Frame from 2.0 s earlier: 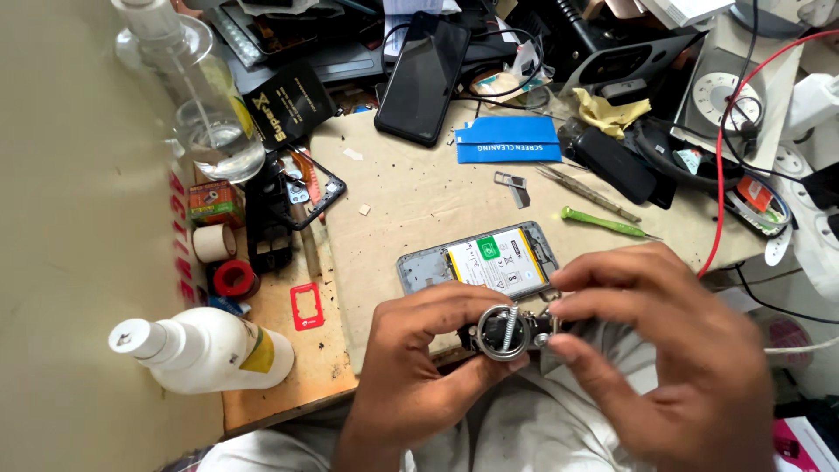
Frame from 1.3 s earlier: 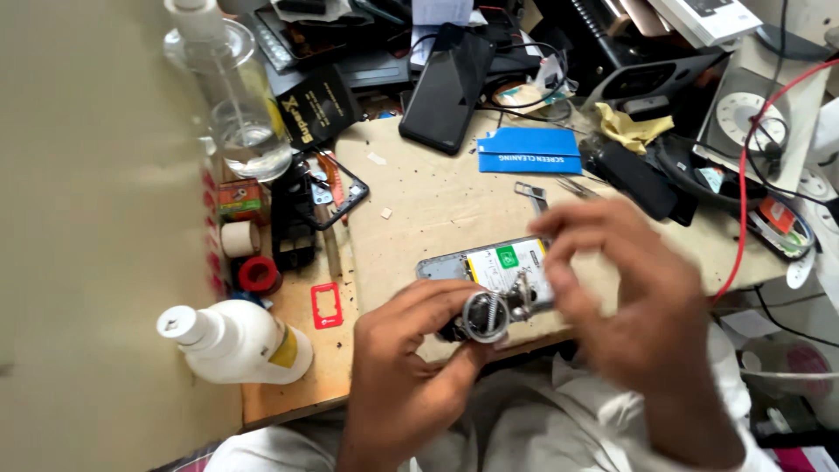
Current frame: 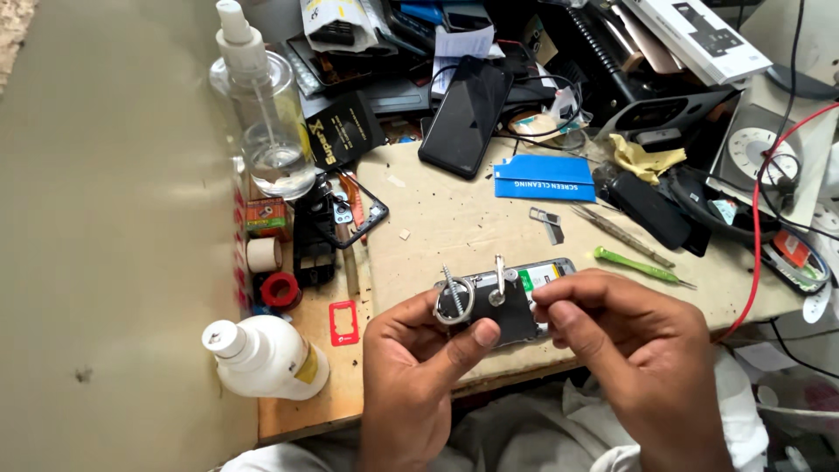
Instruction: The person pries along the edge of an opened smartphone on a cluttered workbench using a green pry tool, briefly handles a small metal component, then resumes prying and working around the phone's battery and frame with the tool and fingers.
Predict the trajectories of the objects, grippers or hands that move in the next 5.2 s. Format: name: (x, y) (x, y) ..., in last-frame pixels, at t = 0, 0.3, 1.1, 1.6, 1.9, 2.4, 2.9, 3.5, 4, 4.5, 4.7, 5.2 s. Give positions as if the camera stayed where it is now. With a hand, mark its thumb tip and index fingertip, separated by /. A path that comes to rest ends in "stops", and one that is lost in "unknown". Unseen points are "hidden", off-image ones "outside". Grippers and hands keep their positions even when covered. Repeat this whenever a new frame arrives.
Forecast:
black magnetic holder covered with screws and a metal ring: (496, 307) (492, 305) (465, 299) (455, 295) (458, 311) (461, 318) (399, 272) (398, 296) (408, 304) (417, 309) (423, 310) (435, 293)
left hand: (490, 331)/(489, 303) (485, 320)/(488, 291) (446, 308)/(450, 288) (437, 307)/(442, 277) (457, 340)/(443, 296) (476, 344)/(456, 313) (380, 295)/(383, 273) (354, 308)/(386, 286) (381, 320)/(405, 292) (394, 332)/(408, 306) (402, 332)/(409, 292) (423, 314)/(415, 278)
right hand: (559, 309)/(543, 293) (559, 323)/(552, 302) (474, 203)/(480, 200) (516, 221)/(519, 209) (516, 332)/(524, 306) (518, 328)/(530, 307) (493, 215)/(493, 208) (519, 289)/(523, 268) (468, 346)/(474, 308) (469, 351)/(475, 324) (467, 345)/(478, 321) (480, 310)/(491, 295)

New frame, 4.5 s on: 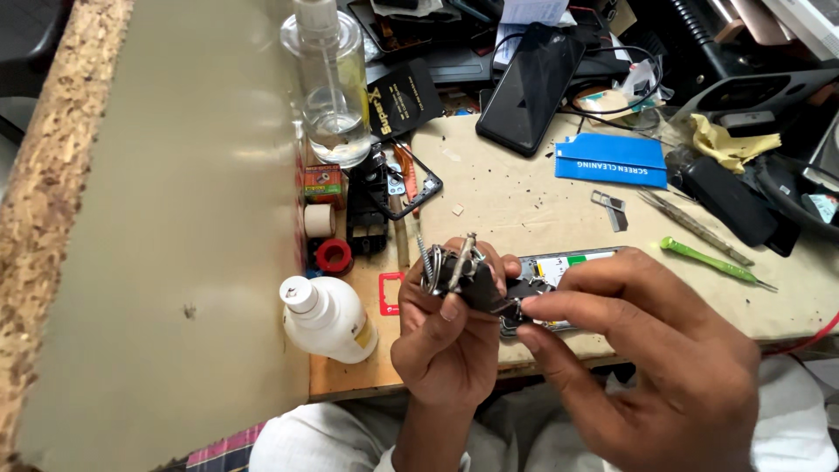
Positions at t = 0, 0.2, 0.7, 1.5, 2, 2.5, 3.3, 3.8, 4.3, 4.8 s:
black magnetic holder covered with screws and a metal ring: (477, 283) (482, 285) (493, 269) (503, 250) (563, 292) (611, 307) (619, 334) (602, 335) stops
left hand: (453, 304)/(467, 279) (459, 305)/(467, 266) (480, 289)/(472, 253) (510, 267)/(496, 249) (564, 314)/(558, 283) (644, 370)/(645, 366) (558, 310)/(572, 277) (587, 328)/(587, 294) (585, 336)/(583, 296) (568, 338)/(580, 295)
right hand: (529, 331)/(541, 303) (528, 324)/(544, 300) (544, 290)/(561, 274) (556, 196)/(557, 194) (625, 286)/(636, 250) (700, 279)/(629, 250) (643, 336)/(639, 276) (630, 359)/(651, 294) (664, 359)/(663, 325) (664, 340)/(674, 313)

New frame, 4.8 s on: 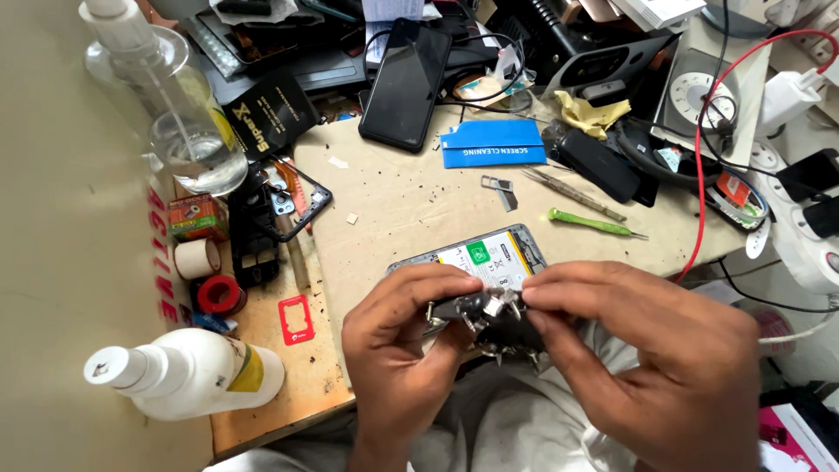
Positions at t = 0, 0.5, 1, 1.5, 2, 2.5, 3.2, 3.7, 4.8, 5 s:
black magnetic holder covered with screws and a metal ring: (496, 321) (494, 325) (435, 294) (438, 279) (443, 287) (465, 296) (473, 321) (475, 335) (457, 313) (453, 311)
left hand: (469, 325)/(470, 283) (472, 322)/(466, 291) (416, 296)/(405, 265) (422, 280)/(407, 259) (434, 287)/(421, 264) (446, 295)/(432, 270) (457, 314)/(441, 286) (458, 330)/(442, 299) (434, 311)/(420, 286) (427, 311)/(417, 289)
right hand: (540, 311)/(541, 286) (535, 316)/(544, 299) (442, 191)/(445, 185) (497, 203)/(495, 194) (471, 273)/(475, 243) (510, 286)/(499, 263) (513, 313)/(498, 294) (532, 327)/(506, 311) (534, 371)/(519, 291) (518, 364)/(509, 317)

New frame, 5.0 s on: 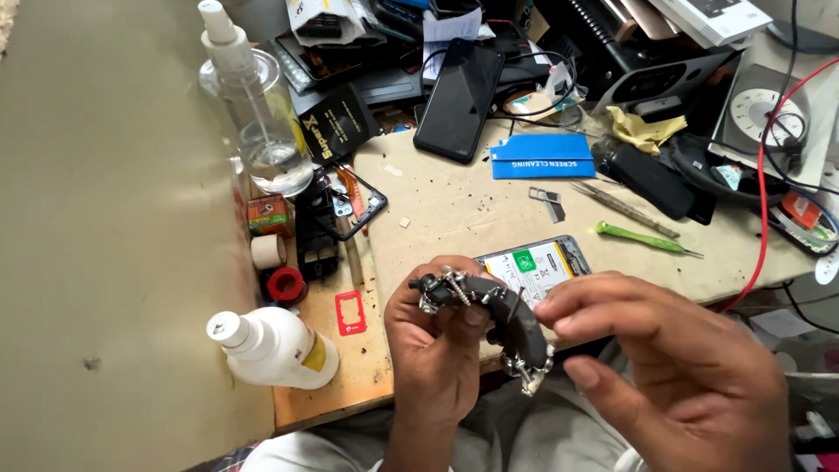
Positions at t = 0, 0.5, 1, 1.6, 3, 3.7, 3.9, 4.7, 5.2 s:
black magnetic holder covered with screws and a metal ring: (503, 315) (516, 309) (529, 312) (544, 297) (550, 350) (561, 322) (560, 311) (635, 235) (387, 153)
left hand: (479, 313)/(469, 292) (491, 316)/(468, 300) (489, 342)/(441, 256) (512, 350)/(488, 321) (559, 423)/(559, 394) (554, 381)/(547, 359) (562, 367)/(553, 342) (462, 204)/(466, 205) (418, 242)/(423, 233)
right hand: (568, 368)/(562, 322) (571, 356)/(575, 299) (582, 336)/(585, 290) (593, 317)/(593, 279) (599, 348)/(607, 335) (605, 314)/(605, 311) (606, 312)/(606, 299) (668, 260)/(681, 232) (400, 153)/(393, 135)

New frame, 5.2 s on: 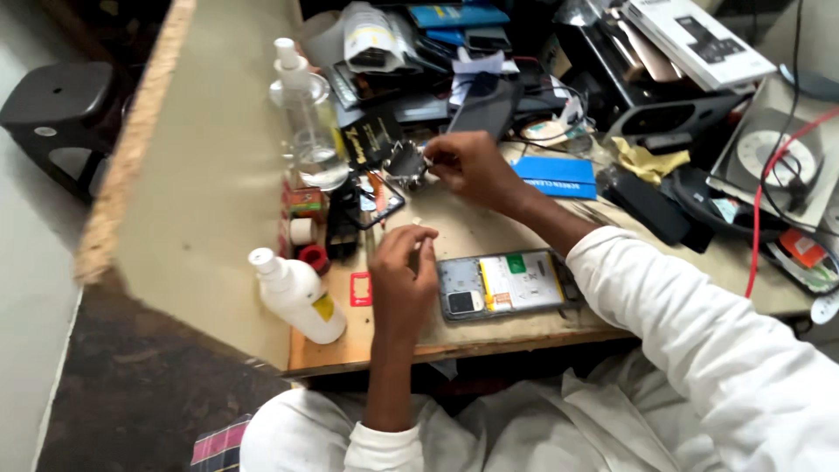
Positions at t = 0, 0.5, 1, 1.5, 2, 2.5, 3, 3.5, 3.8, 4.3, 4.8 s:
green precision screwdriver: (636, 259) (636, 259) (636, 259) (636, 259) (636, 259) (627, 248) (629, 211) (543, 231) (534, 235) (536, 239) (537, 256)
left hand: (427, 241)/(432, 234) (436, 241)/(438, 235) (419, 236)/(425, 226) (464, 263)/(457, 244) (460, 268)/(456, 258) (441, 254)/(435, 251) (448, 254)/(449, 254) (457, 257)/(456, 255) (457, 257)/(456, 254) (457, 259)/(457, 258) (467, 270)/(462, 268)
right hand: (421, 164)/(416, 149) (552, 208)/(550, 201) (496, 211)/(499, 209) (506, 236)/(504, 240) (472, 258)/(467, 263) (626, 258)/(621, 232) (657, 208)/(665, 193) (531, 235)/(581, 186) (528, 238)/(572, 201) (530, 242)/(574, 216) (533, 260)/(577, 235)

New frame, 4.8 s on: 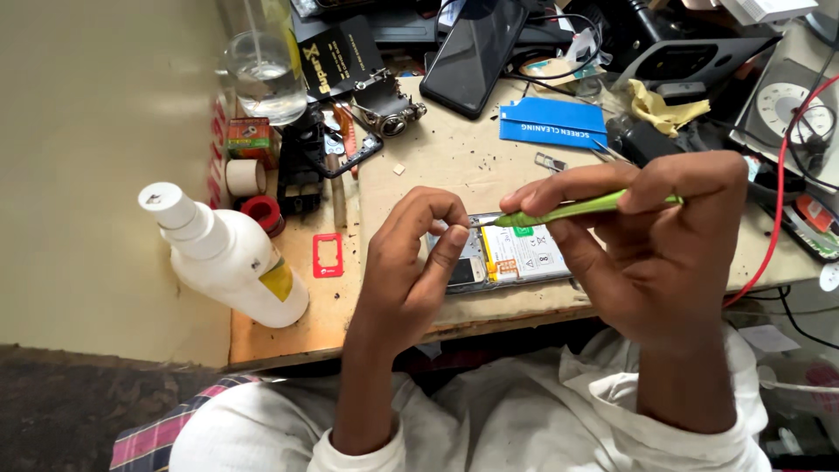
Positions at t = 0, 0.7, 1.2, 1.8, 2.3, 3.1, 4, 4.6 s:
green precision screwdriver: (579, 208) (553, 201) (536, 211) (520, 216) (524, 212) (521, 216) (530, 150) (507, 199)
left hand: (465, 229)/(458, 228) (442, 215)/(442, 203) (439, 217)/(442, 205) (442, 219)/(447, 207) (443, 218)/(445, 206) (481, 292)/(458, 176) (471, 245)/(446, 177) (433, 220)/(420, 170)
right hand: (563, 216)/(643, 179) (548, 216)/(578, 175) (534, 226)/(554, 183) (521, 232)/(537, 194) (485, 223)/(529, 170) (497, 239)/(526, 192) (506, 168)/(504, 159) (491, 215)/(485, 209)

